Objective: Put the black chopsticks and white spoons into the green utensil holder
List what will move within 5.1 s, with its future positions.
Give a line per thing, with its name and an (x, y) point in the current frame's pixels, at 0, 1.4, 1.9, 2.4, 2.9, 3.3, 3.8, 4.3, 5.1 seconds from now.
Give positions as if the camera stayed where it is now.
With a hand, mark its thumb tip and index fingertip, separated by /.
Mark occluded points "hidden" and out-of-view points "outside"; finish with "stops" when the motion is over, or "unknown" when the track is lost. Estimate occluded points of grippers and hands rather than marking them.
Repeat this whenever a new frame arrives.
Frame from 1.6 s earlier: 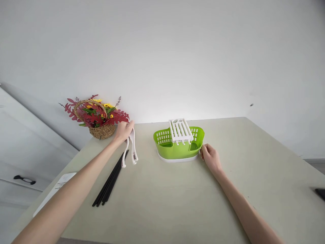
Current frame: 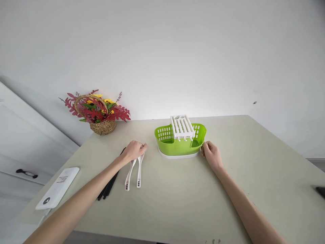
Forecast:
green utensil holder with white rack: (180, 139) (180, 139) (180, 139) (180, 139) (181, 138) (168, 132) (136, 128) stops
left hand: (147, 144)/(138, 154) (146, 147)/(142, 155) (146, 146)/(144, 152) (146, 131)/(143, 137) (196, 137)/(194, 124) (174, 129)/(176, 118) (136, 124)/(137, 114) (139, 129)/(140, 116) (185, 191)/(185, 172)

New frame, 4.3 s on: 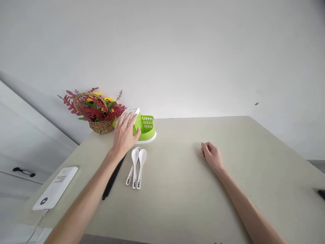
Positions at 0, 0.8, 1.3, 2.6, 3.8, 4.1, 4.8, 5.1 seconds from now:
left hand: (140, 128)/(141, 116) (187, 193)/(186, 173) (186, 192)/(187, 173) (186, 192)/(187, 174) (186, 192)/(187, 174) (186, 192)/(187, 174) (179, 203)/(185, 185) (153, 209)/(162, 201)

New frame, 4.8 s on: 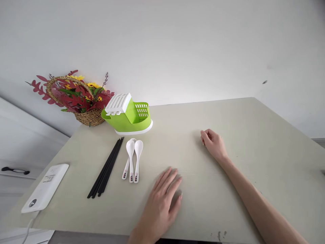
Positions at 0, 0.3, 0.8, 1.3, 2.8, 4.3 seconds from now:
bunch of black chopsticks: (107, 168) (107, 168) (107, 168) (110, 168) (111, 165) (169, 171)
left hand: (179, 195)/(185, 177) (151, 205)/(161, 198) (113, 186)/(104, 178) (110, 177)/(102, 171) (106, 175)/(106, 170) (163, 183)/(164, 174)

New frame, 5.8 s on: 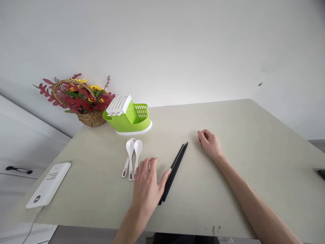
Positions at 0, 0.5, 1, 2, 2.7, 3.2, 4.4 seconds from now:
bunch of white spoons: (132, 157) (132, 157) (133, 155) (135, 154) (135, 154) (141, 154) (198, 161)
left hand: (166, 170)/(160, 161) (142, 161)/(126, 150) (137, 161)/(124, 150) (136, 160)/(129, 156) (135, 160)/(132, 158) (141, 163)/(140, 159) (194, 169)/(194, 166)
right hand: (199, 132)/(201, 141) (199, 132)/(201, 141) (199, 132)/(201, 141) (198, 132)/(201, 141) (199, 133)/(201, 142) (199, 132)/(202, 141) (219, 124)/(223, 130)

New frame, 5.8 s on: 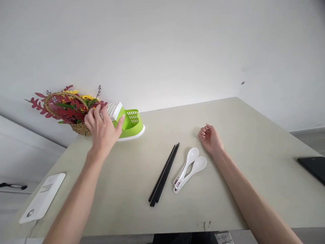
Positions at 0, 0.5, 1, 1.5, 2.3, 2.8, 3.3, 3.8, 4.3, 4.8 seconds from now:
green utensil holder with white rack: (121, 123) (122, 123) (154, 119) (179, 118) (183, 119) stops
left hand: (124, 118)/(111, 106) (123, 123)/(111, 110) (164, 118)/(154, 106) (190, 117)/(184, 105) (189, 124)/(187, 109) (170, 129)/(169, 120) (161, 144)/(160, 146) (160, 137)/(159, 125) (159, 137)/(158, 126) (157, 145)/(157, 143)
right hand: (205, 123)/(210, 129) (205, 124)/(210, 130) (204, 124)/(209, 130) (206, 124)/(210, 130) (210, 125)/(216, 132) (210, 125)/(215, 132) (210, 125)/(216, 132) (209, 125)/(215, 132) (209, 125)/(215, 132) (218, 136)/(227, 143)

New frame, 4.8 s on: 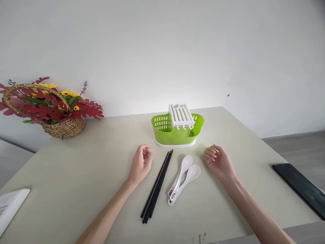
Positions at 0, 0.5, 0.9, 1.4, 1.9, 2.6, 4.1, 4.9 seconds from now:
left hand: (151, 153)/(150, 150) (160, 162)/(155, 168) (160, 162)/(154, 172) (159, 161)/(152, 169) (159, 159)/(151, 169) (157, 161)/(151, 170) (157, 190)/(154, 193) (157, 189)/(153, 195)
right hand: (211, 145)/(218, 152) (213, 166)/(214, 179) (206, 172)/(209, 185) (204, 171)/(208, 185) (203, 172)/(207, 184) stops

